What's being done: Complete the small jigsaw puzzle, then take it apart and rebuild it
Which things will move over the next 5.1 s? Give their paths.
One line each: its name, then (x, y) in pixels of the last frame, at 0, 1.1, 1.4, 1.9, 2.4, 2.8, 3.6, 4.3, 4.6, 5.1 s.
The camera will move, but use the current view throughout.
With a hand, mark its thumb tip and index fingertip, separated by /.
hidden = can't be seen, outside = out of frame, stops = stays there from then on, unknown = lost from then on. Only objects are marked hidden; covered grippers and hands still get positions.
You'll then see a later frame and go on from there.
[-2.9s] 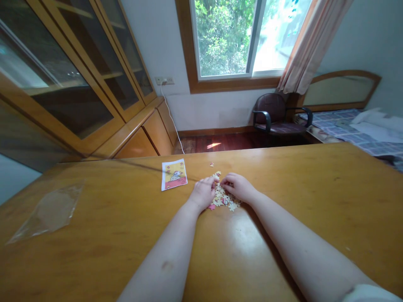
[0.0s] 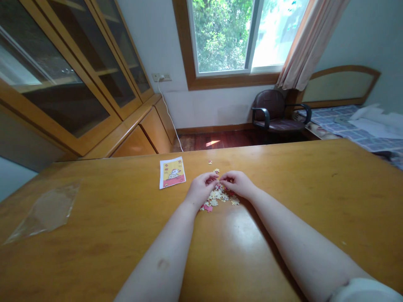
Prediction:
pile of small jigsaw pieces: (218, 195) (217, 194) (219, 197) (219, 196) (217, 196) (216, 197) (218, 197) (224, 187) stops
left hand: (218, 182)/(219, 177) (210, 211)/(205, 190) (207, 203)/(209, 196) (206, 191)/(209, 190) (212, 190)/(214, 184) (212, 191)/(213, 187) (207, 197)/(205, 199) (200, 181)/(205, 180) (197, 180)/(203, 178) (200, 184)/(207, 185)
right hand: (221, 182)/(220, 183) (221, 179)/(219, 179) (222, 179)/(221, 180) (221, 179)/(221, 181) (222, 205)/(219, 197) (223, 194)/(222, 195) (222, 181)/(221, 183) (207, 221)/(199, 223) (213, 208)/(209, 212) (209, 221)/(207, 221)

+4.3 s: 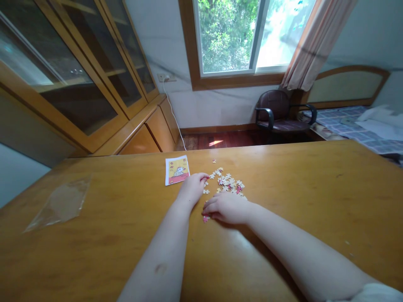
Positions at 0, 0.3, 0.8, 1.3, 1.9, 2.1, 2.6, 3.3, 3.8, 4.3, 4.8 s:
pile of small jigsaw pieces: (228, 185) (228, 183) (228, 185) (225, 196) (224, 195) (224, 195) (225, 194) (225, 194) (225, 194) (227, 185) (227, 191)
left hand: (205, 179)/(209, 178) (202, 178)/(208, 176) (205, 182)/(211, 183) (209, 184)/(213, 183) (216, 183)/(216, 179) (217, 183)/(216, 180) (207, 183)/(212, 179) (203, 184)/(206, 184) (210, 186)/(212, 183) (236, 202)/(238, 199) (224, 185)/(227, 180)
right hand: (212, 217)/(203, 218) (217, 205)/(213, 209) (213, 217)/(211, 217) (221, 184)/(222, 185) (220, 181)/(223, 185) (221, 180)/(224, 184) (223, 178)/(228, 182) (222, 180)/(222, 182) (227, 173)/(227, 177) (235, 165)/(232, 170) (236, 164)/(233, 169)

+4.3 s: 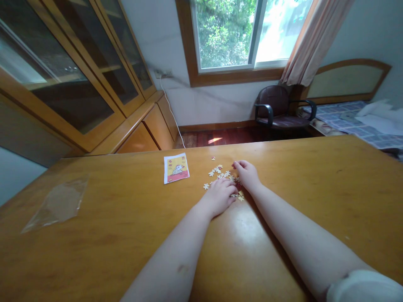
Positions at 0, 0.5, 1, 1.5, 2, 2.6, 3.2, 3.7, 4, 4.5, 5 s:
pile of small jigsaw pieces: (227, 182) (226, 188) (224, 190) (222, 186) (227, 186) (227, 182) (226, 179) (223, 191) (225, 190) (225, 187) (222, 188)
left hand: (236, 199)/(238, 196) (224, 182)/(227, 177) (223, 179)/(218, 167) (218, 160)/(217, 155) (226, 198)/(223, 172) (225, 174)/(225, 172) (225, 174)/(226, 170) (214, 181)/(213, 171) (229, 199)/(224, 175) (228, 188)/(223, 171) (210, 201)/(197, 181)
right hand: (234, 162)/(232, 167) (235, 161)/(233, 166) (222, 174)/(218, 171) (244, 156)/(233, 161) (230, 172)/(226, 166) (226, 170)/(223, 177) (227, 168)/(222, 171) (229, 203)/(231, 172) (223, 208)/(224, 175) (221, 201)/(222, 172) (239, 204)/(246, 174)

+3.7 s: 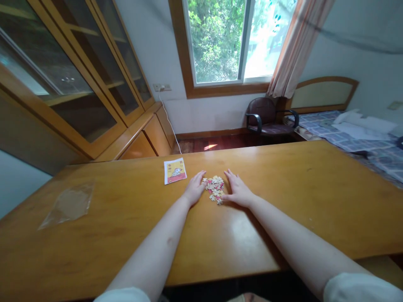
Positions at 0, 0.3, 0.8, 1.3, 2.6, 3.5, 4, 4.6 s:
left hand: (208, 180)/(207, 171) (220, 195)/(216, 175) (219, 186)/(216, 172) (204, 197)/(193, 180) (207, 200)/(196, 183) (197, 172)/(200, 172) (202, 176)/(206, 177) (204, 175)/(206, 173)
right hand: (219, 197)/(222, 172) (215, 202)/(216, 175) (213, 196)/(214, 173) (229, 199)/(234, 174) (229, 199)/(234, 179) (235, 162)/(237, 159) (222, 167)/(217, 168) (217, 170)/(212, 171)

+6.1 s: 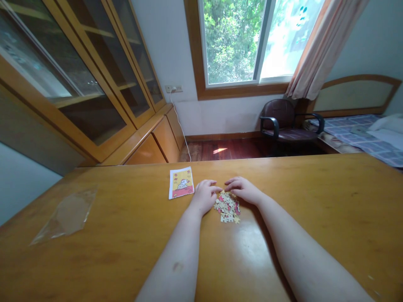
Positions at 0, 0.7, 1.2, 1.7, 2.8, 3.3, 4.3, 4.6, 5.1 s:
left hand: (214, 193)/(222, 191) (212, 190)/(218, 186) (213, 190)/(220, 190) (219, 195)/(223, 192) (218, 191)/(218, 194) (216, 193)/(222, 194) (214, 191)/(220, 188) (222, 197)/(224, 194) (220, 193)/(223, 194)
right hand: (232, 191)/(225, 191) (229, 192)/(222, 189) (227, 189)/(224, 189) (233, 181)/(233, 183) (233, 182)/(230, 181) (233, 185)/(226, 185) (233, 192)/(226, 192) (229, 195)/(226, 193) (233, 184)/(232, 185)

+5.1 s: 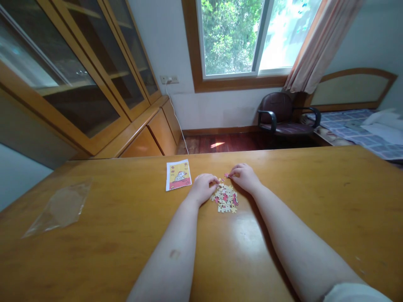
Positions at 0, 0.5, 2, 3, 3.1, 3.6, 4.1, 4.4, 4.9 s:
left hand: (218, 185)/(220, 185) (203, 180)/(209, 179) (216, 185)/(218, 182) (213, 188)/(217, 187) (211, 189)/(215, 188) (213, 188)/(213, 187) (203, 179)/(208, 179) stops
right hand: (230, 176)/(229, 177) (232, 177)/(226, 179) (227, 177)/(225, 178) (231, 173)/(228, 173) (231, 173)/(228, 173) (232, 172)/(229, 173) (228, 191)/(226, 186) (229, 194)/(228, 189) (232, 175)/(231, 175)

